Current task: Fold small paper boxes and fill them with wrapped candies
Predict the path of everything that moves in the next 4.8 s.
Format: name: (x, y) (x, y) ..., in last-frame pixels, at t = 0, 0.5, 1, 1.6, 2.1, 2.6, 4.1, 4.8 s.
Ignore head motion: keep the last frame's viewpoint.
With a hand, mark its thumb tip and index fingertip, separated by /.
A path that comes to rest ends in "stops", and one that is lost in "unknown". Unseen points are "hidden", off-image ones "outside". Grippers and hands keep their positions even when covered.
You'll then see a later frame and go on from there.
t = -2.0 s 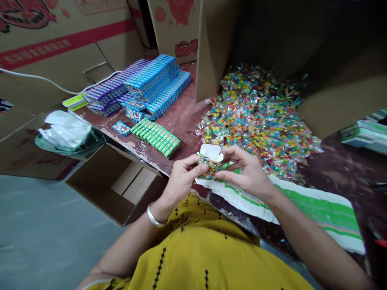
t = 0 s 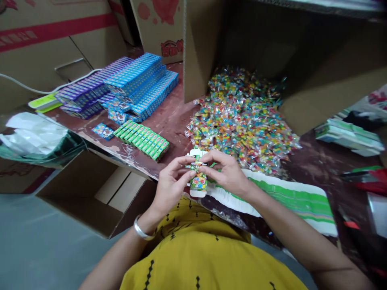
small green paper box: (198, 177) (185, 150) (188, 153) (205, 158) (206, 158) (207, 160) (206, 166) (189, 160)
wrapped candy: hidden hidden (218, 140) (209, 139) hidden hidden hidden hidden
left hand: (197, 172)/(194, 161) (185, 161)/(176, 148) (192, 162)/(188, 152) (205, 167)/(202, 160) (206, 169)/(201, 159) (207, 169)/(201, 149) (206, 172)/(200, 150) (189, 164)/(183, 163)
right hand: (200, 169)/(199, 166) (231, 147)/(228, 143) (218, 142)/(217, 142) (212, 136)/(213, 140) (209, 142)/(211, 145) (209, 156)/(207, 155) (203, 152)/(208, 155) (194, 178)/(192, 143)

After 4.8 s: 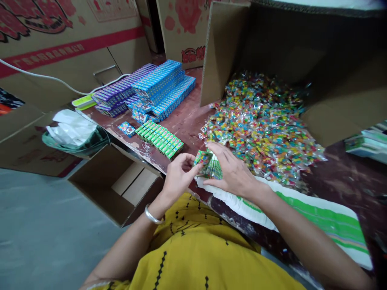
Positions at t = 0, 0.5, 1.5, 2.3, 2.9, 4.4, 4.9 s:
small green paper box: (203, 160) (180, 150) stops
small green paper box: hidden (202, 167) (204, 173) (211, 177) (214, 171) (215, 174) (215, 177)
left hand: (202, 165)/(196, 163) (187, 158)/(181, 150) (198, 172)/(213, 168) (216, 182)/(219, 178) (214, 171)/(216, 165) (217, 176)/(205, 162) (217, 177)/(214, 159)
right hand: (206, 179)/(207, 145) (222, 153)/(218, 153) (220, 151)/(220, 156) (222, 185)/(224, 182) (221, 170)/(224, 157) (217, 163)/(222, 162) (218, 161)/(220, 168)

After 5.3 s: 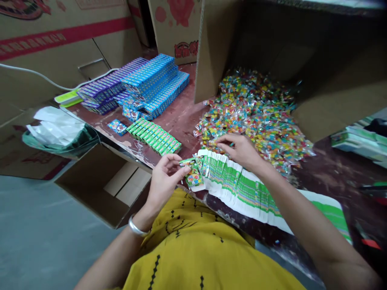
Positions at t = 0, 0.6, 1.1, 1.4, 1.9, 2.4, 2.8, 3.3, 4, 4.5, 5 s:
small green paper box: (193, 172) (173, 148) (196, 152) (203, 152) (207, 155) (204, 154) (214, 162) (212, 166) (203, 161) (176, 153) (177, 153)
wrapped candy: hidden (204, 132) (214, 130) (209, 141) hidden hidden hidden hidden hidden hidden hidden
left hand: (191, 168)/(181, 162) (180, 160)/(177, 150) (198, 164)/(197, 156) (203, 165)/(201, 155) (206, 168)/(205, 157) (210, 165)/(200, 142) (218, 171)/(205, 155) (214, 173)/(203, 151) (206, 162)/(198, 147) (177, 155)/(173, 154) (194, 167)/(183, 159)
right hand: (218, 146)/(214, 147) (211, 140)/(209, 141) (218, 129)/(216, 130) (215, 142)/(212, 142) (215, 145)/(209, 147) (220, 151)/(216, 144) (216, 155)/(221, 151) (210, 154)/(214, 153) (204, 175)/(203, 147) (215, 158)/(216, 133) (210, 150)/(207, 152)

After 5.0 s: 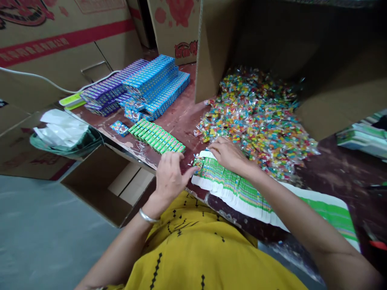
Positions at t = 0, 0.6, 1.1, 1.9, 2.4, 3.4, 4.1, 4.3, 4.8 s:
small green paper box: (198, 166) (201, 164) (207, 173) (210, 165) (213, 174) (211, 178) (189, 150) (191, 149) (205, 158)
left hand: (195, 168)/(184, 159) (197, 166)/(193, 167) (207, 176)/(214, 162) (209, 166)/(201, 155) (215, 175)/(210, 162) (212, 174)/(211, 160) (190, 159)/(184, 148) (192, 159)/(189, 152) (204, 165)/(203, 158)
right hand: (211, 150)/(208, 152) (211, 152)/(214, 156) (221, 168)/(211, 154) (218, 167)/(220, 170) (220, 165)/(217, 164) (215, 163)/(217, 167) (227, 147)/(219, 146) (224, 142)/(222, 144) (229, 139)/(229, 141)

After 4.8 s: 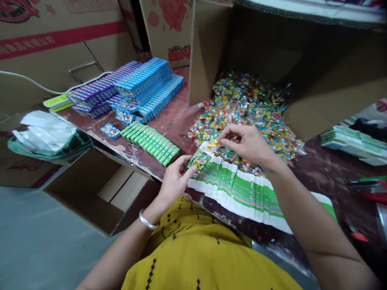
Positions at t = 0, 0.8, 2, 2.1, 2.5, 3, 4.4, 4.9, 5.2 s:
small green paper box: (199, 160) (207, 164) (199, 165) (198, 165) (177, 159) stops
small green paper box: hidden hidden hidden hidden (193, 169) (193, 169) (204, 177) (204, 167) (206, 174)
left hand: (198, 167)/(197, 160) (211, 174)/(204, 157) (203, 169)/(193, 152) (202, 169)/(192, 153) (178, 163)/(173, 163) (192, 174)/(182, 166) (208, 181)/(209, 178) (204, 172)/(187, 151) (207, 177)/(202, 162)
right hand: (222, 141)/(222, 143) (211, 158)/(211, 159) (202, 181)/(198, 151) (200, 179)/(196, 153) (210, 160)/(208, 139) (209, 150)/(207, 154) (214, 184)/(214, 180) (210, 167)/(213, 156) (209, 168)/(208, 161)

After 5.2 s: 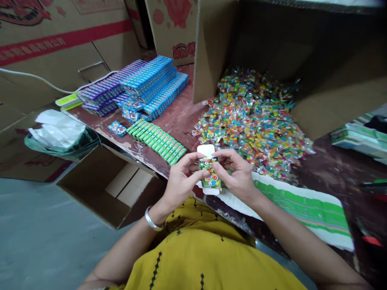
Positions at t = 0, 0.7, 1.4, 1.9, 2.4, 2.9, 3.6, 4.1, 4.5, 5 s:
small green paper box: (210, 171) (208, 174) (206, 176) (197, 154) (208, 157) (222, 163) (218, 168) (216, 168) (212, 166) (191, 166)
wrapped candy: hidden hidden hidden hidden (258, 141) (227, 148) hidden hidden hidden hidden
left hand: (211, 174)/(206, 159) (210, 172)/(198, 160) (205, 172)/(203, 161) (199, 164)/(191, 151) (209, 168)/(207, 160) (222, 173)/(218, 166) (222, 177)/(212, 160) (218, 174)/(208, 151) (213, 172)/(207, 153) (194, 168)/(189, 168)
right hand: (213, 165)/(212, 158) (208, 162)/(215, 160) (209, 171)/(206, 164) (244, 150)/(249, 146) (255, 139)/(256, 137) (231, 146)/(233, 149) (223, 161)/(224, 161) (218, 156)/(222, 155) (214, 166)/(214, 159) (206, 183)/(206, 146)

